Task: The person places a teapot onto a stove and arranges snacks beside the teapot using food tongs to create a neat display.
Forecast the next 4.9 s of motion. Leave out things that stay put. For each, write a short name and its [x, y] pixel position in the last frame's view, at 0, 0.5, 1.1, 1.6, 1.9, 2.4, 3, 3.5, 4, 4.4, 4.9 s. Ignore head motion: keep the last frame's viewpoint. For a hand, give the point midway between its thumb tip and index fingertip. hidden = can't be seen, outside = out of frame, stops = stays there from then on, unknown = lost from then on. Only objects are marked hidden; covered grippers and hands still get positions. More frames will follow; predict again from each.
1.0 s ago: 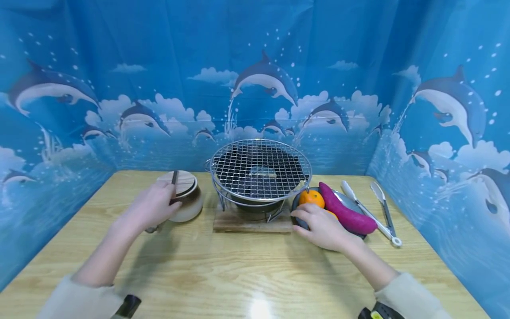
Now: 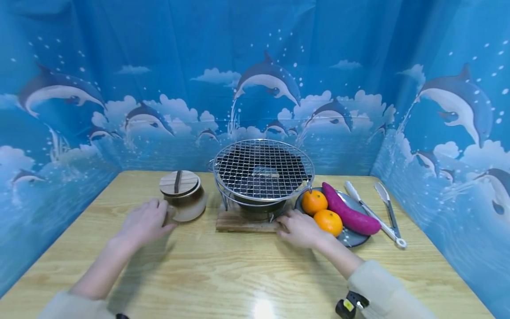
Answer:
ceramic teapot with wooden lid: [183, 197] [183, 197] [183, 197] [184, 196] [183, 195] [183, 197] [182, 198] [181, 197] [176, 185] [174, 166] [182, 150]
left hand: [168, 221] [166, 222] [163, 219] [161, 223] [160, 221] [158, 223] [155, 224] [156, 224] [149, 214] [148, 195] [154, 177]

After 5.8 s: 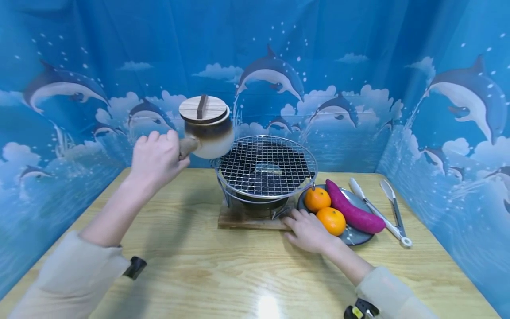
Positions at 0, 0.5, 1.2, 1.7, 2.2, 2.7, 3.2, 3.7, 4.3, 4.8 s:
ceramic teapot with wooden lid: [207, 128] [224, 133] [234, 136] [236, 137] [241, 134] stops
left hand: [178, 154] [195, 154] [206, 154] [208, 155] [215, 151] [217, 149] [218, 150] [219, 149] [224, 150] [224, 159]

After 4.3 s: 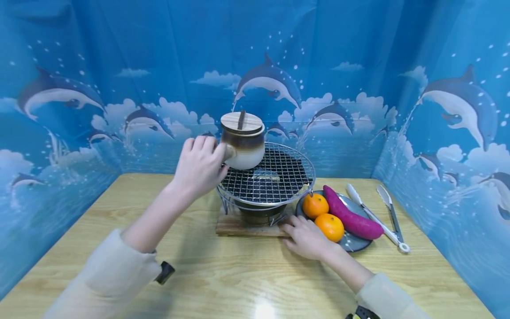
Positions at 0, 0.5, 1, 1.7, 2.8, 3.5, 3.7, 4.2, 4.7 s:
left hand: [223, 157] [222, 166] [226, 207] [226, 230] [228, 239] stops
right hand: [282, 235] [281, 237] [283, 235] [301, 231] [352, 204] [380, 206] [382, 207] [379, 210] [376, 210]

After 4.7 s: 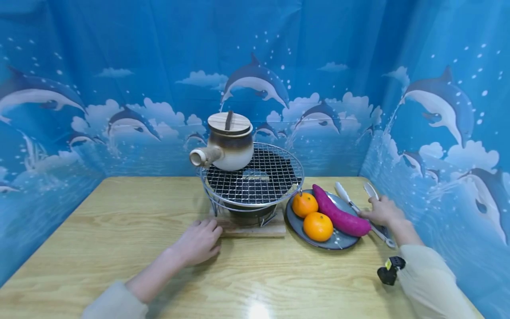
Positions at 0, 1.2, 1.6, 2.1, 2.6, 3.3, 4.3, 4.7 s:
white-tipped metal tongs: [370, 214] [372, 216] [372, 216] [376, 208] [375, 198] [369, 199] [362, 218] [360, 222]
right hand: [363, 207] [367, 212] [367, 211] [374, 209] [376, 200] [367, 198] [358, 219] [355, 224]

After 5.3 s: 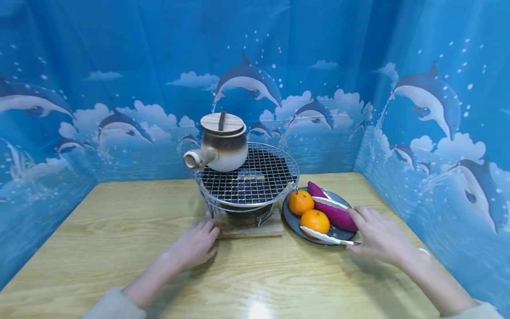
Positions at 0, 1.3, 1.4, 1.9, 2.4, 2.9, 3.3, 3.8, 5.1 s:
white-tipped metal tongs: [352, 228] [354, 234] [354, 234] [353, 234] [355, 229] [362, 218] [365, 211] [368, 200] [351, 185]
larger orange: [315, 224] [315, 224] [315, 224] [315, 223] [315, 216] [320, 204] [323, 196] [324, 184] [304, 170]
right hand: [348, 228] [348, 235] [349, 235] [349, 235] [351, 229] [358, 220] [358, 213] [364, 201] [348, 187]

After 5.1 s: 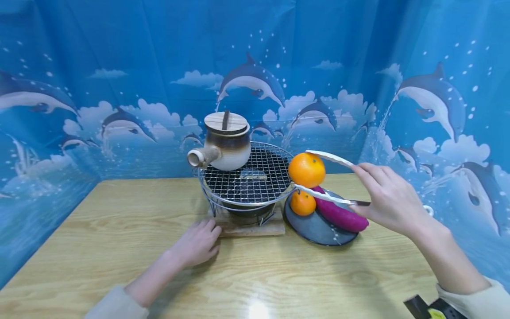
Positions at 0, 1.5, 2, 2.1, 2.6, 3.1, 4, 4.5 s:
white-tipped metal tongs: [355, 185] [312, 182] [302, 180] [300, 180] [289, 179] [278, 181] [274, 182] [272, 182]
larger orange: [307, 170] [265, 175] [255, 174] [253, 174] [244, 176] [235, 178] stops
right hand: [351, 188] [309, 186] [297, 183] [295, 182] [286, 183] [276, 184] [271, 186] [270, 186]

